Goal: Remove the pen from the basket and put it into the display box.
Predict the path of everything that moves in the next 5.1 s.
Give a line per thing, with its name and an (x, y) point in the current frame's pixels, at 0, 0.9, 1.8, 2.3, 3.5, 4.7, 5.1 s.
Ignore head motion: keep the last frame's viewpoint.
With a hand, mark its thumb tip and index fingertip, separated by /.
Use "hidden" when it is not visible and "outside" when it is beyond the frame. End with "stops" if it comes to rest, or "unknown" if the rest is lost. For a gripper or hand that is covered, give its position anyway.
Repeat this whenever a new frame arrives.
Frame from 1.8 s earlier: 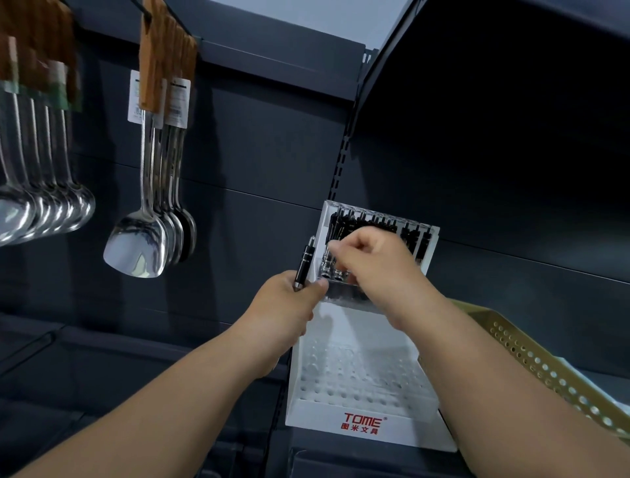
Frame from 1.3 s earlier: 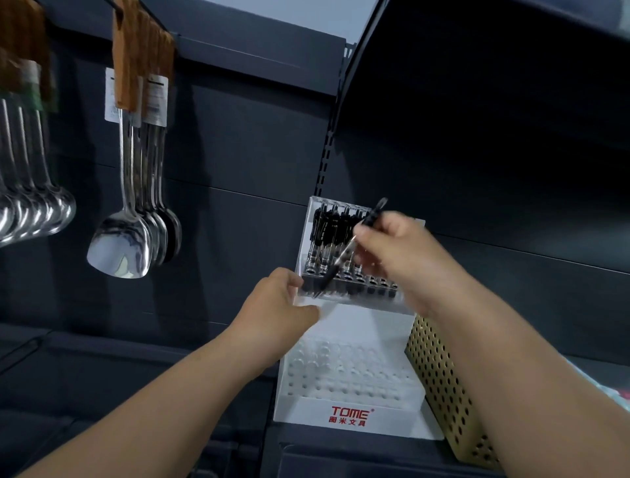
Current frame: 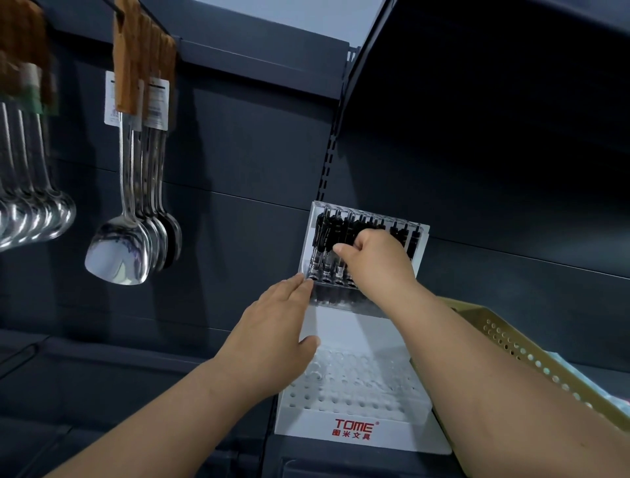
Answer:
bunch of black pens: hidden hidden hidden hidden (522, 310) (475, 295) (408, 319)
black retractable pen: hidden hidden hidden hidden (531, 262) (515, 269) (438, 274)
left hand: (321, 324)/(313, 262) (340, 311)/(328, 249) (485, 360)/(474, 351) (471, 353)/(455, 354) (522, 311)/(515, 319) (372, 311)/(386, 349) (404, 261)/(379, 304)
right hand: (336, 240)/(354, 257) (379, 249)/(390, 268) (447, 344)/(461, 346) (451, 377)/(441, 332) (499, 297)/(491, 266) (454, 289)/(463, 255) (394, 334)/(394, 291)

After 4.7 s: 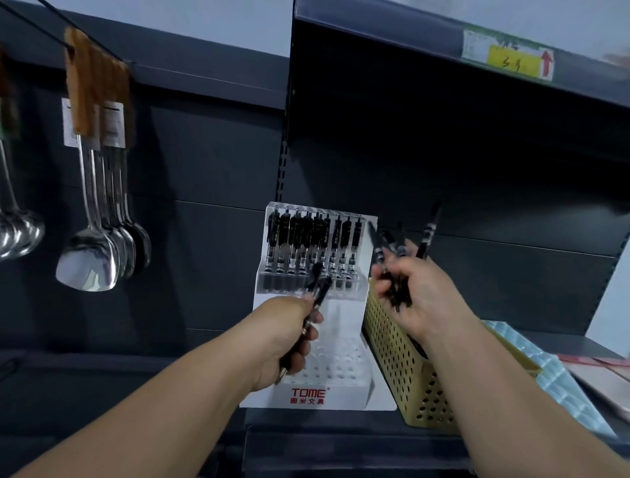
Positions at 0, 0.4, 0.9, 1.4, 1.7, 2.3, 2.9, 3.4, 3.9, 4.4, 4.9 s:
bunch of black pens: (397, 271) (336, 294) (300, 305) (248, 298) (254, 305) (252, 306) (249, 292) (251, 295) (251, 302) (257, 303) (263, 303)
black retractable pen: (425, 246) (358, 255) (332, 266) (352, 249) (349, 235) (340, 211) (312, 226) (308, 246) hidden hidden hidden
left hand: (310, 292)/(322, 321) (324, 246)/(317, 285) (307, 264)/(308, 275) (246, 266)/(250, 268) (258, 271)/(261, 274) (258, 268)/(259, 272) (258, 256)/(259, 259) (259, 260)/(260, 264) (260, 265)/(261, 269) (266, 266)/(267, 270) (276, 264)/(280, 267)
right hand: (379, 268)/(388, 239) (324, 307)/(325, 272) (295, 304)/(296, 294) (327, 300)/(346, 244) (330, 283)/(345, 221) (333, 211)/(325, 213) (305, 214)/(319, 235) (295, 239)/(317, 256) (303, 239)/(313, 251) (301, 243)/(311, 253) (279, 244)/(279, 256)

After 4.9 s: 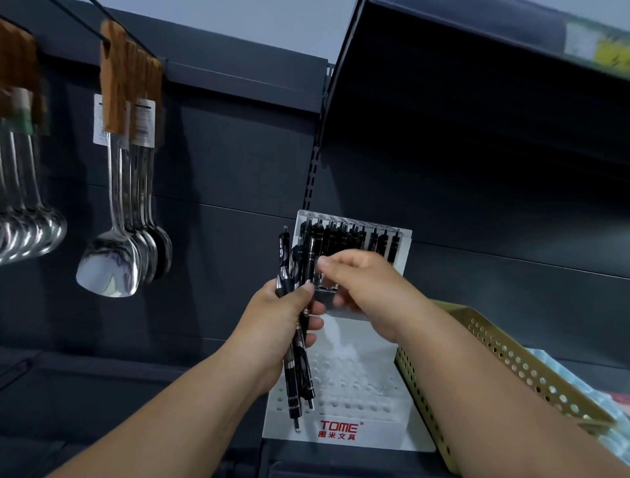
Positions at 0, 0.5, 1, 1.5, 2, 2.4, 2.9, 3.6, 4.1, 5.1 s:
bunch of black pens: (295, 323) (291, 323) (297, 326) (298, 329) (315, 338) (315, 338) (309, 333) (306, 332) (308, 334) (322, 348)
black retractable pen: (312, 266) (369, 243) (367, 241) (353, 258) hidden hidden hidden hidden hidden hidden
black retractable pen: hidden hidden hidden hidden (329, 276) (363, 266) (383, 237) (365, 256) (369, 245) hidden
left hand: (312, 281)/(315, 284) (308, 277)/(311, 282) (313, 281)/(316, 286) (314, 285)/(317, 290) (336, 288)/(343, 289) (332, 284)/(338, 286) (325, 284)/(325, 294) (325, 287)/(326, 296) (327, 288)/(326, 298) (351, 303)/(360, 303)
right hand: (316, 258)/(314, 271) (377, 227)/(368, 232) (368, 227)/(371, 239) (345, 256)/(358, 277) (322, 274)/(329, 285) (371, 243)/(369, 254) (383, 219)/(390, 231) (359, 244)/(369, 257) (366, 229)/(375, 242) (340, 280)/(344, 283)

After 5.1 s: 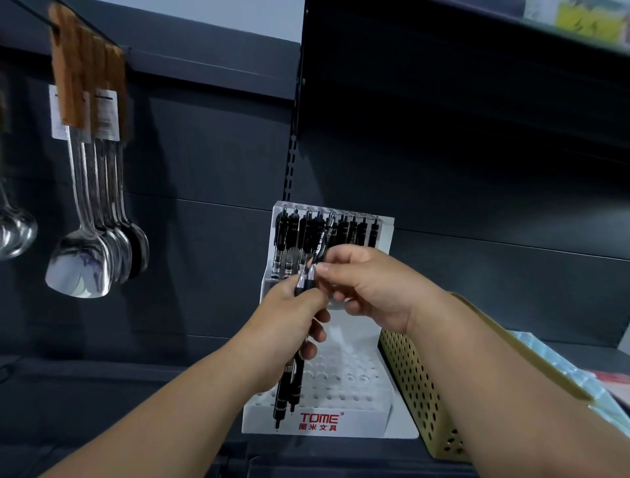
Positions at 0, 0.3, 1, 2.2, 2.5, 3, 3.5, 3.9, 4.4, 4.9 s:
bunch of black pens: (296, 340) (294, 346) (279, 339) (278, 314) (277, 319) hidden hidden hidden hidden hidden
black retractable pen: (316, 261) (346, 244) (363, 224) hidden hidden hidden hidden hidden hidden hidden
black retractable pen: hidden hidden hidden (279, 299) (283, 292) (397, 235) (379, 230) (365, 247) hidden hidden
black retractable pen: hidden hidden hidden (277, 326) (279, 324) (273, 307) (285, 304) (297, 307) (301, 284) (340, 273)
left hand: (326, 292)/(335, 292) (323, 292)/(330, 288) (302, 278)/(312, 291) (265, 250)/(280, 257) (263, 243)/(287, 251) (285, 253)/(286, 262) (289, 278)/(303, 273) (299, 264)/(312, 272) (278, 264)/(284, 269) (316, 268)/(319, 265)
right hand: (314, 270)/(317, 273) (349, 236)/(347, 241) (361, 219)/(366, 228) (301, 297)/(301, 309) (307, 325)/(304, 318) (428, 205)/(423, 210) (377, 217)/(382, 222) (355, 246)/(373, 256) (375, 252)/(370, 257) (335, 270)/(332, 277)

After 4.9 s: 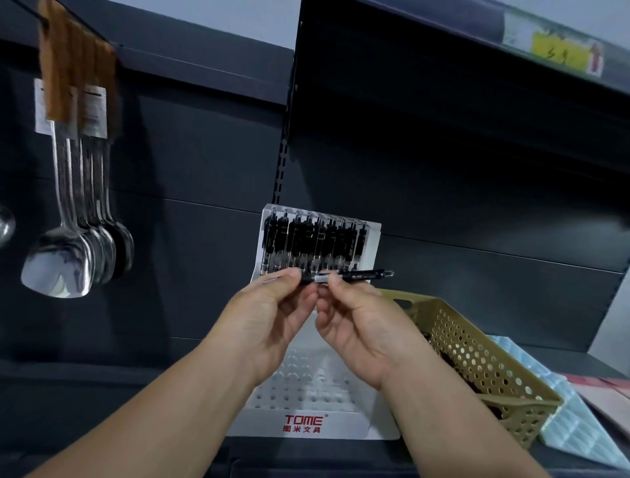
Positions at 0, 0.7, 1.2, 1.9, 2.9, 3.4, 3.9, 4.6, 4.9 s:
black retractable pen: (327, 277) (373, 240) (361, 255) (359, 255) hidden hidden hidden hidden hidden
black retractable pen: hidden hidden hidden hidden hidden hidden hidden (378, 285) (347, 306)
black retractable pen: hidden hidden hidden hidden hidden hidden hidden (426, 327) (350, 331)
left hand: (304, 272)/(306, 269) (296, 288)/(296, 288) (302, 295)/(303, 293) (305, 299)/(308, 297) (345, 322)/(349, 323) (357, 323)/(360, 324) (358, 317)/(361, 319) (409, 305)/(407, 315) (339, 298)/(350, 315)
right hand: (322, 274)/(319, 281) (364, 239)/(371, 251) (351, 264)/(363, 279) (350, 266)/(361, 277) (402, 363)/(424, 353) (423, 381)/(421, 368) (450, 349)/(440, 355) (410, 313)/(386, 303) (345, 315)/(326, 311)

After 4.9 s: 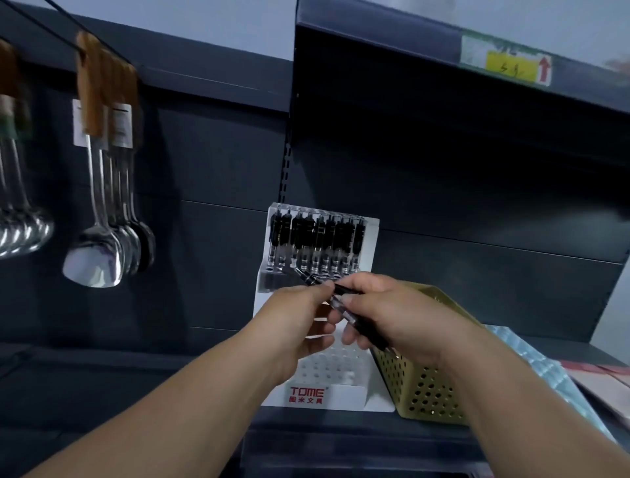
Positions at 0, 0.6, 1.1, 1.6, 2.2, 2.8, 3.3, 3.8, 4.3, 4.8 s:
black retractable pen: (340, 289) (311, 218) (287, 225) (275, 241) hidden hidden hidden hidden hidden hidden
black retractable pen: (343, 309) (252, 291) (242, 292) (241, 291) (242, 291) (259, 280) (320, 219) (288, 232) (283, 251) hidden
left hand: (333, 282)/(343, 296) (240, 268)/(255, 277) (230, 271)/(245, 278) (229, 269)/(244, 277) (231, 269)/(244, 276) (250, 265)/(256, 261) (243, 289)/(242, 287) (236, 334)/(233, 308) (263, 298)/(253, 251) (291, 293)/(283, 242)
right hand: (338, 296)/(322, 293) (320, 205)/(313, 205) (286, 203)/(292, 216) (259, 228)/(283, 246) (255, 250)/(275, 265) (270, 297)/(271, 296) (301, 234)/(305, 232) (277, 250)/(288, 249) (277, 240)/(286, 251) (340, 236)/(341, 248)

